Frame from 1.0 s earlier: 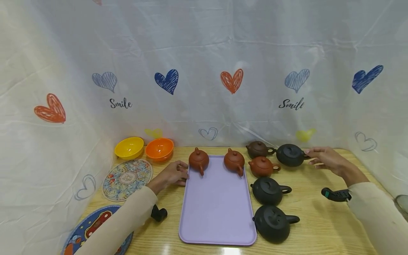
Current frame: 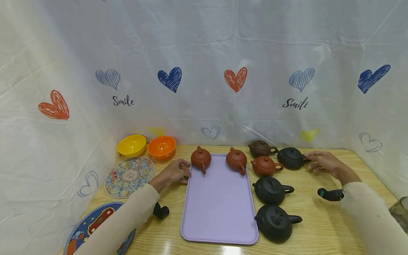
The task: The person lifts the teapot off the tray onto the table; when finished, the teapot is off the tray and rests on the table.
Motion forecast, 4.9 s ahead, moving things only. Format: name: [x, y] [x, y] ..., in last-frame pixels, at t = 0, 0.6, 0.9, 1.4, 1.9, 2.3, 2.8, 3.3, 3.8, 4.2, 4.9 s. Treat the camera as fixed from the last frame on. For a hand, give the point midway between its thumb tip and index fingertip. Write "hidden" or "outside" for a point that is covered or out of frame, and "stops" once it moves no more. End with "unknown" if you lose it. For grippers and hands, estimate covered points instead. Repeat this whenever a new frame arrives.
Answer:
red clay teapot: [201, 159] [201, 159] [201, 159] [201, 159] [201, 159] [201, 159] [201, 159] [202, 158] [201, 156] [203, 153] [227, 158]
right hand: [303, 156] [302, 145] [278, 140] [231, 145] [209, 157] [203, 166] [198, 170] [203, 165] [204, 163] [208, 160] [238, 163]

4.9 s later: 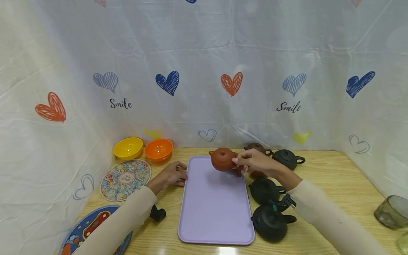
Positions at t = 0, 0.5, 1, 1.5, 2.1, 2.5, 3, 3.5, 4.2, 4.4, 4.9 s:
red clay teapot: [223, 159] [258, 163] [285, 168] [291, 177] stops
right hand: [235, 165] [272, 167] [301, 174] [308, 181] [305, 181] [303, 179] [302, 162] [265, 158] [236, 153] [233, 153] [235, 161]

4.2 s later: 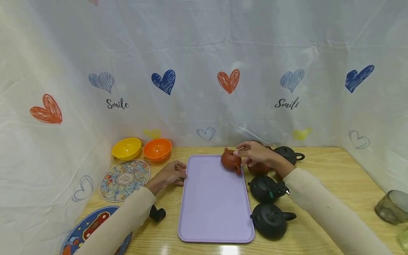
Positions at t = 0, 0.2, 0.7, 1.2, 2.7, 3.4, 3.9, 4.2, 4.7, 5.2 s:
red clay teapot: [231, 161] [229, 161] [227, 161] [227, 161] [228, 157] [242, 159] [261, 167] [277, 175] [297, 192] [302, 202]
right hand: [235, 151] [232, 152] [234, 160] [234, 170] [238, 158] [255, 160] [275, 168] [292, 175] [314, 193] [317, 203]

